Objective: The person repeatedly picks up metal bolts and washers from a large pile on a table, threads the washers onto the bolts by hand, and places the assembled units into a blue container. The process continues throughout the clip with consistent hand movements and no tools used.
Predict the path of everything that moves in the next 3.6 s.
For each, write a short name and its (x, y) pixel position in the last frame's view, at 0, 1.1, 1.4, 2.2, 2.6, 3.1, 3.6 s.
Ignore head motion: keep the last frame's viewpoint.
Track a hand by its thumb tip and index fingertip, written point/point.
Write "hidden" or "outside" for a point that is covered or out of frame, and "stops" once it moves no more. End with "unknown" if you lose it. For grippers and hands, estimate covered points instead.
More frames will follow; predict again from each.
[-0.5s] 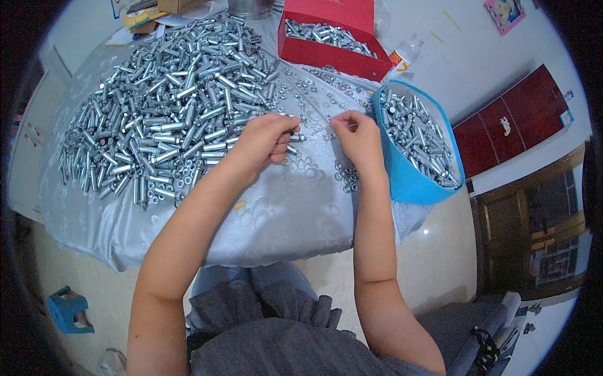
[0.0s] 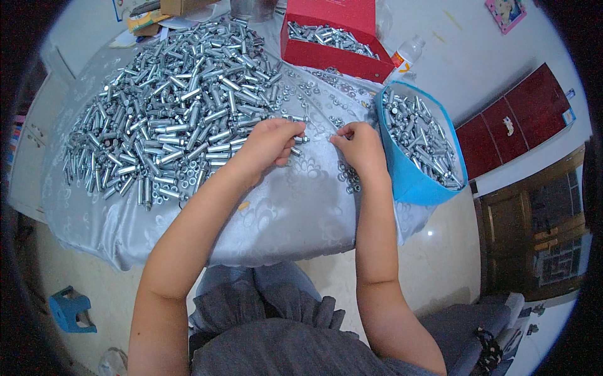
bunch of silver bolts: (298, 141) (298, 142) (296, 142) (294, 152) (296, 149) (296, 155) (298, 163)
small metal washers: (332, 137) (318, 120) (309, 133) (301, 148) (303, 150) (303, 158) (304, 166)
left hand: (302, 125)/(299, 138) (304, 127)/(302, 139) (303, 125)/(303, 143) (300, 134)/(301, 150) (296, 126)/(297, 137) (303, 126)/(304, 137) (305, 132)/(306, 144)
right hand: (335, 140)/(343, 136) (322, 125)/(319, 117) (313, 134)/(309, 127) (305, 152)/(305, 146) (307, 154)/(309, 146) (306, 162)/(308, 151) (308, 172)/(308, 159)

